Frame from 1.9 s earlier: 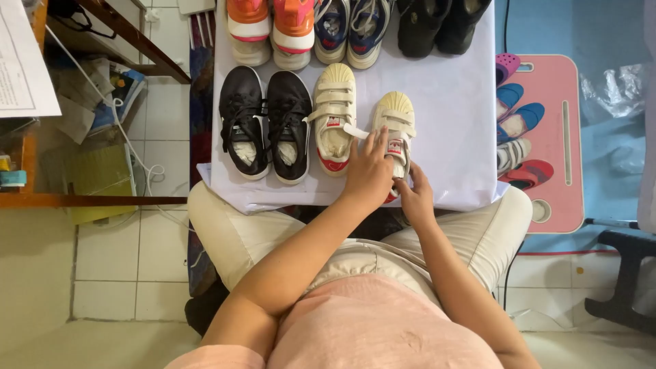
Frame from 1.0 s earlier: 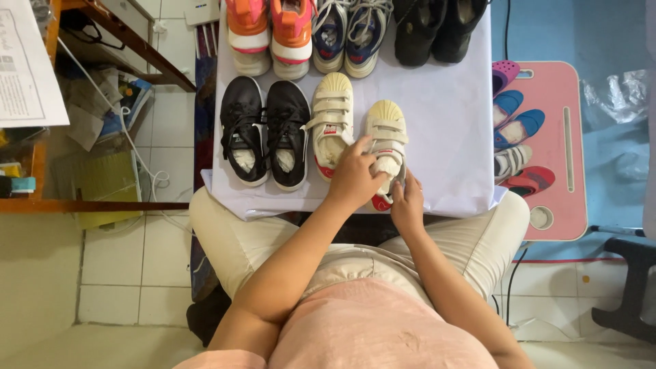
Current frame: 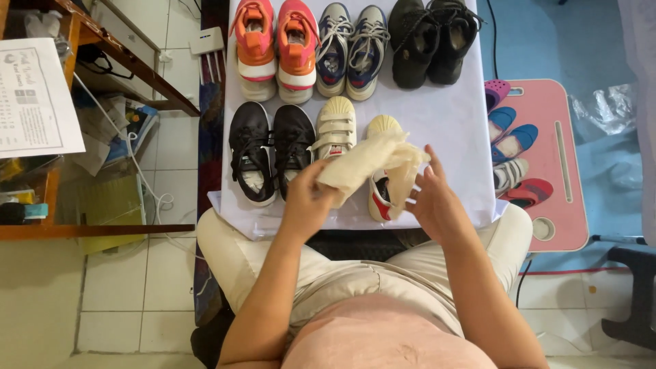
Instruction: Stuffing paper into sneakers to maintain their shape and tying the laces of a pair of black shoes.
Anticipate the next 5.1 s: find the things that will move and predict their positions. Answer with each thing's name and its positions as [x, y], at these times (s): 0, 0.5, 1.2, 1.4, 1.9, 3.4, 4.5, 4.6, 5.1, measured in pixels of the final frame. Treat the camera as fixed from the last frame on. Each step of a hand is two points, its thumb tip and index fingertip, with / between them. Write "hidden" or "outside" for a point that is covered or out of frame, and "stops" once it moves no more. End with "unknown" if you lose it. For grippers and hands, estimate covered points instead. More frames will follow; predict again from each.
cream velcro sneaker with red heel: [383, 169] [383, 169] [378, 155] [385, 159] [388, 161] [379, 161] [383, 157] [385, 156] [393, 154]
crumpled stuffing paper: [371, 164] [411, 176] [428, 189] [438, 192] [425, 204] [394, 198] [393, 190] [394, 190] [388, 190]
left hand: [335, 191]/[339, 167] [384, 202]/[380, 164] [392, 181]/[390, 155] [386, 184]/[381, 163] [382, 169]/[375, 164] [385, 163]/[377, 159] [386, 166]/[379, 166] stops
right hand: [431, 170]/[429, 146] [412, 184]/[422, 161] [415, 201]/[428, 184] [426, 197]/[435, 185] [417, 212]/[425, 200] [385, 193]/[392, 195] [379, 176]/[394, 178] [380, 173]/[392, 175] [384, 169]/[391, 173]

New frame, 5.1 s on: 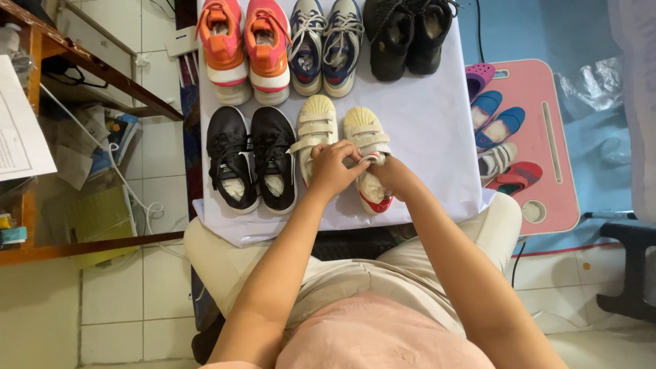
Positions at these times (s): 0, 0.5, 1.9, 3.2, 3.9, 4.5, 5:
crumpled stuffing paper: [373, 188] [372, 188] [361, 175] [370, 182] [368, 187] [352, 189] [352, 189]
left hand: [369, 165]/[361, 165] [375, 178]/[364, 159] [377, 190]/[367, 160] [368, 178]/[372, 166] [368, 178]/[369, 165] [370, 180]/[372, 164] [361, 184]/[361, 169]
right hand: [367, 166]/[375, 169] [365, 164]/[376, 170] [378, 196]/[379, 191] [377, 189]/[379, 184] [388, 193]/[382, 182] [382, 177]/[391, 161] [385, 179]/[384, 177]

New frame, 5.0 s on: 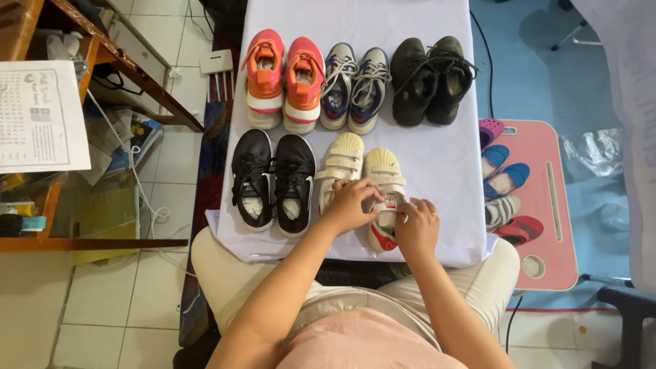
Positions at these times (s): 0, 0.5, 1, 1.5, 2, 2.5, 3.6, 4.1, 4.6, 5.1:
left hand: [379, 216]/[381, 203] [368, 197]/[368, 188] [356, 184]/[356, 172] [367, 188]/[362, 187] [366, 180]/[353, 188] [359, 171]/[351, 187] [365, 184]/[367, 181] stops
right hand: [400, 215]/[400, 212] [396, 221]/[398, 218] [399, 214]/[400, 212] [398, 212]/[400, 208] [398, 212]/[397, 209] [403, 198]/[400, 192] [388, 187]/[388, 180] [400, 192]/[404, 190] [396, 195]/[398, 196] [403, 205]/[395, 208]

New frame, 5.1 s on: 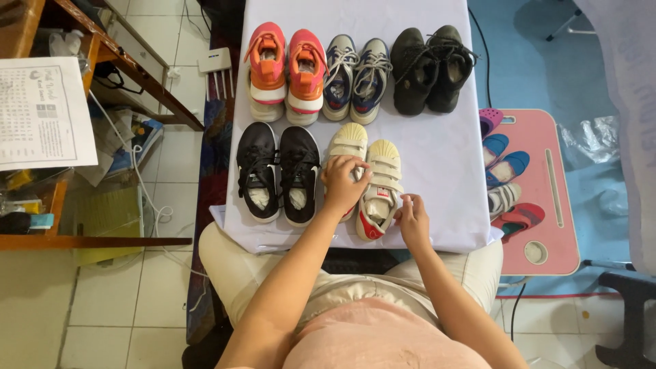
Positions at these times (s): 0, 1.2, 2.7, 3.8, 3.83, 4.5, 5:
cream velcro sneaker with red heel: [379, 188] [380, 184] [422, 188] stops
cream velcro sneaker with red heel: [346, 157] [343, 173] [373, 192] [374, 203] stops
left hand: [373, 175]/[369, 169] [350, 221]/[327, 192] [360, 243]/[357, 224] [361, 241]/[357, 229] stops
right hand: [408, 197]/[400, 200] [356, 247]/[354, 210] [395, 247]/[395, 228] [391, 259]/[399, 243] stops

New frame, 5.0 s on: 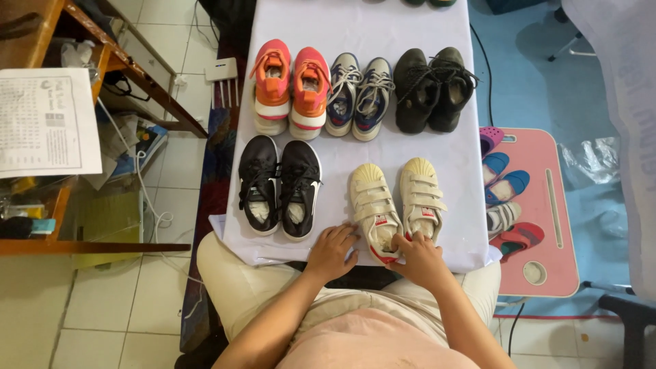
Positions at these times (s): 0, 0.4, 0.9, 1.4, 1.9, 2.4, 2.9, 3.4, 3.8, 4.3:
cream velcro sneaker with red heel: [421, 201] [421, 201] [420, 198] [420, 197] [420, 196] [420, 197] [421, 199] [391, 192] [379, 193] [378, 192]
cream velcro sneaker with red heel: [375, 211] [376, 211] [375, 209] [374, 208] [374, 207] [374, 208] [375, 209] [353, 202] [342, 204] [341, 201]
left hand: [358, 250]/[356, 238] [357, 250]/[354, 237] [356, 247]/[355, 235] [358, 246]/[354, 235] [358, 246]/[355, 235] [357, 246]/[355, 234] [357, 247]/[356, 232] [356, 254]/[348, 216] stops
right hand: [390, 266]/[398, 251] [391, 266]/[398, 250] [391, 264]/[398, 248] [390, 263]/[398, 248] [390, 263]/[398, 248] [389, 262]/[398, 247] [389, 262]/[398, 247] [370, 257]/[371, 242] [358, 260]/[360, 242] [360, 259]/[358, 238]

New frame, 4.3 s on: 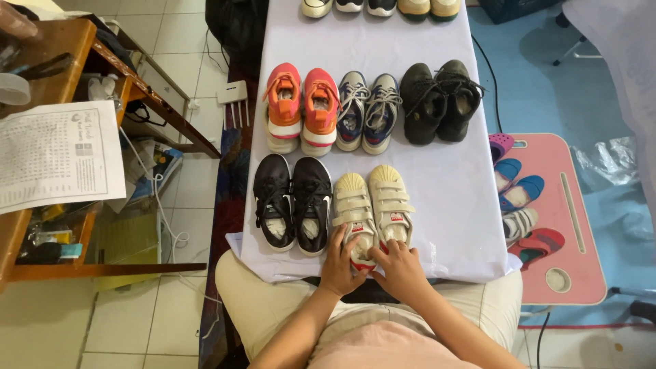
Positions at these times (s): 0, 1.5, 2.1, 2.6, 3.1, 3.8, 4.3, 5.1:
cream velcro sneaker with red heel: [391, 208] [393, 217] [393, 217] [393, 217] [393, 217] [393, 213] [395, 211] [418, 193]
cream velcro sneaker with red heel: [354, 218] [355, 222] [357, 223] [355, 222] [356, 223] [356, 223] [358, 222] [399, 203]
all-black lace-up shoe: [422, 104] [424, 108] [427, 150] [432, 198] [438, 222] stops
all-black lace-up shoe: [457, 100] [460, 100] [474, 131] [475, 184] [477, 203] stops
right hand: [375, 276]/[373, 255] [434, 144]/[441, 122] [454, 177]/[460, 167] [459, 237]/[466, 227] [443, 249]/[443, 239] [371, 288]/[364, 251] [375, 275]/[376, 261] [436, 246]/[434, 222]

